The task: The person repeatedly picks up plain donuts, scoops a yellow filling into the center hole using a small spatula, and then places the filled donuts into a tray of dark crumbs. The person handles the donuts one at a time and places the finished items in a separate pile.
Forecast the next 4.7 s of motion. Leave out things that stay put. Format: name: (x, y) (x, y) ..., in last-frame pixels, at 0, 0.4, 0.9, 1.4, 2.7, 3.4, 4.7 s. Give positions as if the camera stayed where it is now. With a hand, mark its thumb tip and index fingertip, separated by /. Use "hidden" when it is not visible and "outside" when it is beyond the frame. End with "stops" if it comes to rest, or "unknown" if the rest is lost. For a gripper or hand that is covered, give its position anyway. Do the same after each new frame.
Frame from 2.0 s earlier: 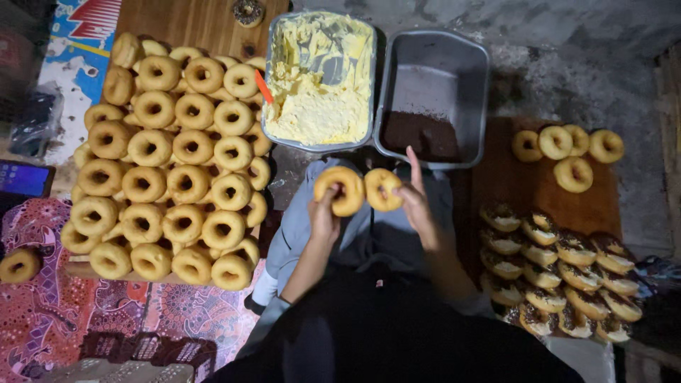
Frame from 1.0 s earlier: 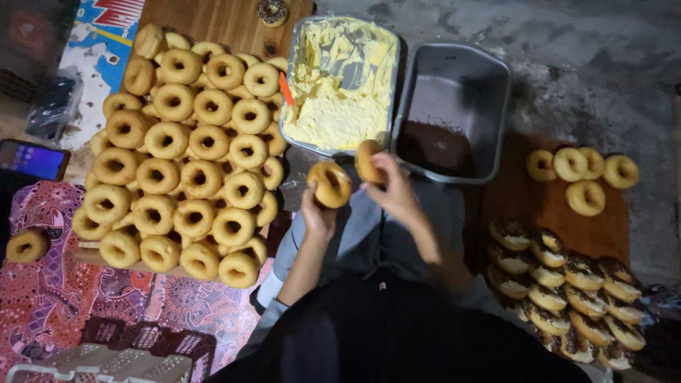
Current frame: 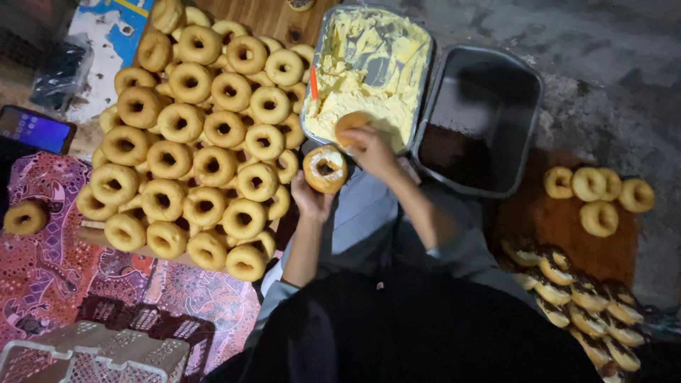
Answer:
ring donut: (326, 168) (338, 180) (372, 188) (376, 192) (383, 192) (439, 148) hidden
ring donut: (354, 130) (350, 159) (396, 162) (453, 134) (531, 211) stops
left hand: (300, 172)/(319, 158) (318, 173)/(336, 161) (349, 166)/(371, 161) (349, 179)/(369, 175) (355, 179)/(374, 177) (365, 175)/(379, 175) (367, 175)/(383, 171)
right hand: (347, 151)/(342, 137) (354, 178)/(349, 159) (386, 185)/(386, 166) (441, 144)/(444, 128) (533, 232)/(540, 230) (441, 150)/(439, 142) (534, 220)/(540, 222)

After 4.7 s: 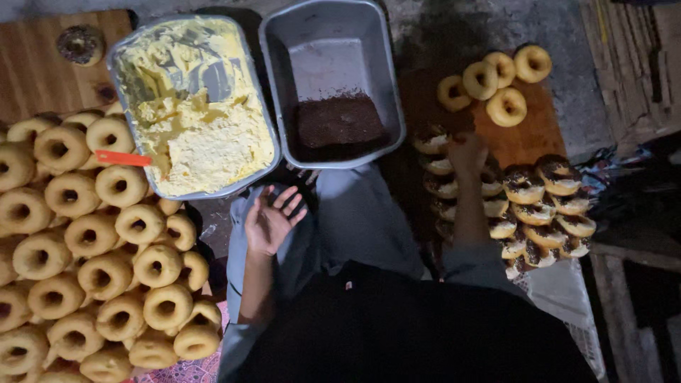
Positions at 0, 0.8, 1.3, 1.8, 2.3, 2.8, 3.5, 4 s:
ring donut: (453, 93) (453, 93) (453, 93) (315, 199) (275, 215) (241, 210) (243, 212) (241, 206)
ring donut: (480, 80) (480, 80) (475, 88) (335, 178) (258, 232) (207, 160) (202, 225) (229, 213)
left hand: (255, 201)/(270, 187) (253, 202)/(268, 189) (254, 202)/(267, 189) (286, 210)/(303, 197) (234, 229)/(250, 212) (194, 237)/(207, 217) (204, 225)/(217, 209) (197, 230)/(217, 207)
right hand: (447, 141)/(455, 139) (437, 99)/(464, 82) (456, 93)/(480, 86) (338, 193)/(340, 173) (266, 222)/(257, 206) (220, 175)/(201, 163) (224, 229)/(204, 220) (252, 232)/(228, 218)

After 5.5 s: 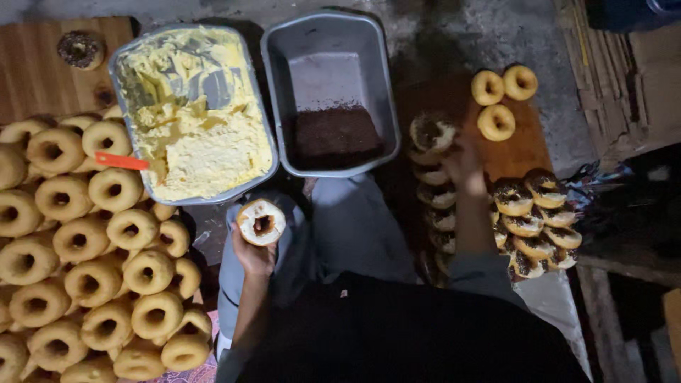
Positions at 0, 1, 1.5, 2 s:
ring donut: (261, 222) (260, 226) (261, 223) (287, 219)
ring donut: (432, 132) (337, 145) (428, 128) (419, 128)
left hand: (231, 224)/(252, 209) (230, 229)/(250, 213) (231, 225)/(251, 208) (265, 218)/(284, 204)
right hand: (454, 139)/(445, 127) (340, 128)/(333, 125) (442, 133)/(458, 117) (402, 158)/(396, 154)

